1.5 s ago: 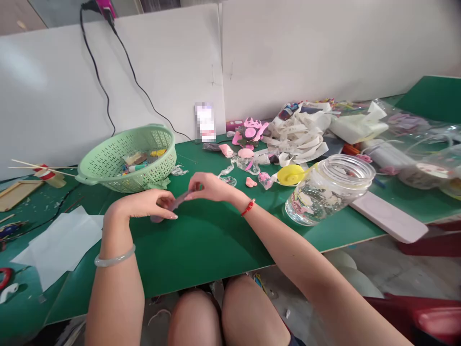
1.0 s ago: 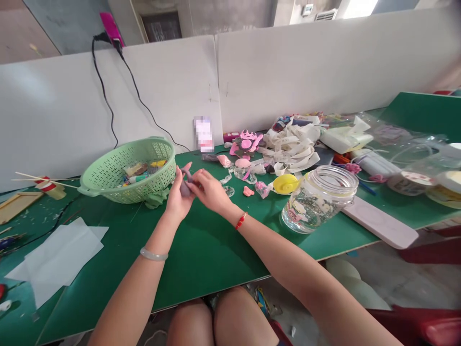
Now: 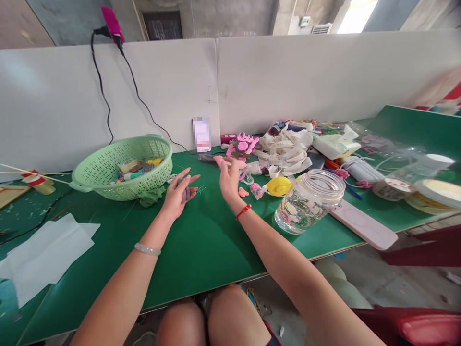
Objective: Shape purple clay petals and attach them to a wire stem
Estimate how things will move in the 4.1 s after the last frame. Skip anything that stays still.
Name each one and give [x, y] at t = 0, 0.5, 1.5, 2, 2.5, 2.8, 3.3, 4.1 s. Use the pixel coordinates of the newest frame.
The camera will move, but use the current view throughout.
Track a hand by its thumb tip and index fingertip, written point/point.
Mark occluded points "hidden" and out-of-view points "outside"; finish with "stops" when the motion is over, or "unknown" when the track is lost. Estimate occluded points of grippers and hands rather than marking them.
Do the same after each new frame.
purple clay lump: [185, 194] [182, 193] [175, 191] [179, 192] [183, 193] [193, 196] [203, 184] [218, 166]
left hand: [192, 175]/[191, 174] [199, 168]/[212, 173] [166, 160]/[194, 161] [205, 178]/[200, 167] [175, 163]/[181, 184] [184, 164]/[189, 186] [201, 173]/[198, 163] [196, 173]/[193, 169]
right hand: [223, 162]/[221, 160] [197, 165]/[181, 168] unknown

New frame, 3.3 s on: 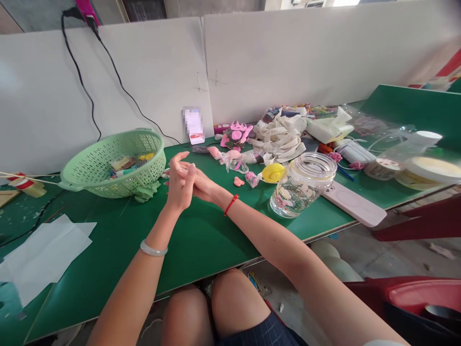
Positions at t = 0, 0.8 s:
purple clay lump: [198, 175] [212, 156]
right hand: [172, 166]/[169, 170] [201, 146]/[210, 163]

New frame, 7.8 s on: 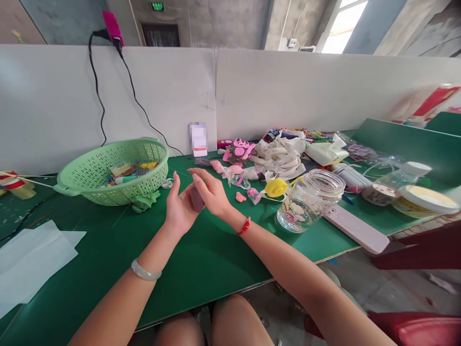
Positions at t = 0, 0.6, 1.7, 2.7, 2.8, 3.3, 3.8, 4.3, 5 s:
purple clay lump: [197, 198] [200, 194] [200, 198] [181, 182] [182, 184] [182, 197] [204, 188] [204, 179] [204, 183]
right hand: [192, 176]/[184, 174] [207, 167]/[189, 183] [190, 173]/[177, 190] [197, 175]/[192, 156] [199, 173]/[193, 157] [188, 186]/[182, 173] [205, 165]/[194, 176] [194, 180]/[199, 178] [192, 183]/[197, 184]

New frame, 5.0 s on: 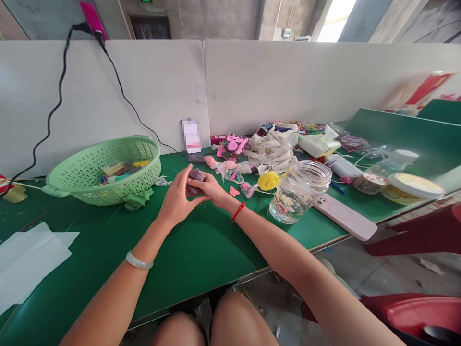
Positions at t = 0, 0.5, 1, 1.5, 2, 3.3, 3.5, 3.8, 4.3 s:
purple clay lump: [195, 179] [194, 182] [209, 169] [192, 176] [190, 182] [179, 186] stops
thin green wire stem: [193, 204] [193, 204] [193, 204] [193, 204] [193, 204] [194, 197] [195, 192] [196, 182] [202, 171]
left hand: [207, 194]/[194, 166] [199, 188]/[193, 179] [206, 195]/[192, 163] [198, 189]/[185, 159] [193, 190]/[192, 167] [185, 186]/[178, 179] [187, 188]/[177, 175] [190, 188]/[181, 175] [190, 185]/[185, 175]
right hand: [182, 179]/[188, 180] [197, 162]/[184, 181] [194, 158]/[205, 174] [192, 165]/[190, 169] [179, 187]/[182, 183] [201, 196]/[194, 196] [202, 189]/[193, 188] [199, 178]/[195, 175] [208, 177]/[201, 167]

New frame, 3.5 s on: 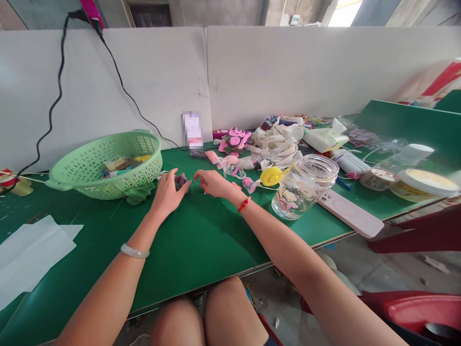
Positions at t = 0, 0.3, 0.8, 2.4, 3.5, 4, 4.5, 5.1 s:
purple clay lump: [180, 181] [182, 181] [182, 181] [196, 187] stops
thin green wire stem: [196, 187] [197, 177] [204, 166] [209, 159] stops
left hand: [188, 183]/[178, 170] [191, 184]/[182, 170] [191, 180]/[186, 170] [177, 160]/[180, 158] unknown
right hand: [203, 184]/[194, 183] [200, 173]/[196, 170] [209, 172]/[203, 162] [213, 165]/[207, 157] stops

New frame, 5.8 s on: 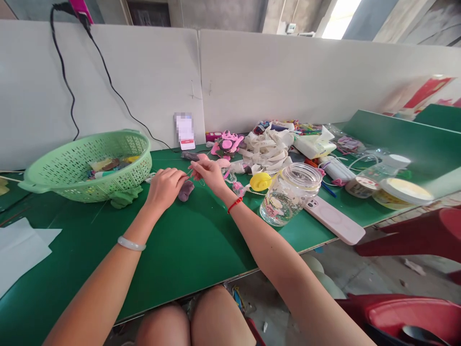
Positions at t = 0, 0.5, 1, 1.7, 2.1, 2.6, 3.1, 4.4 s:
thin green wire stem: [191, 173] [198, 165] [195, 166] [212, 165] [203, 165] [188, 158] [187, 165] [188, 168]
left hand: [185, 177]/[184, 181] [178, 178]/[181, 180] [172, 177]/[174, 178] [144, 159]/[144, 165] [163, 166]/[157, 153] [171, 173]/[176, 172] [181, 169]/[183, 177] [180, 167]/[182, 168]
right hand: [188, 160]/[191, 170] [201, 151]/[204, 167] [207, 149]/[207, 164] [221, 147]/[219, 159] [205, 152]/[204, 164] [195, 157]/[193, 157] [190, 162]/[192, 163] [189, 166]/[192, 171]

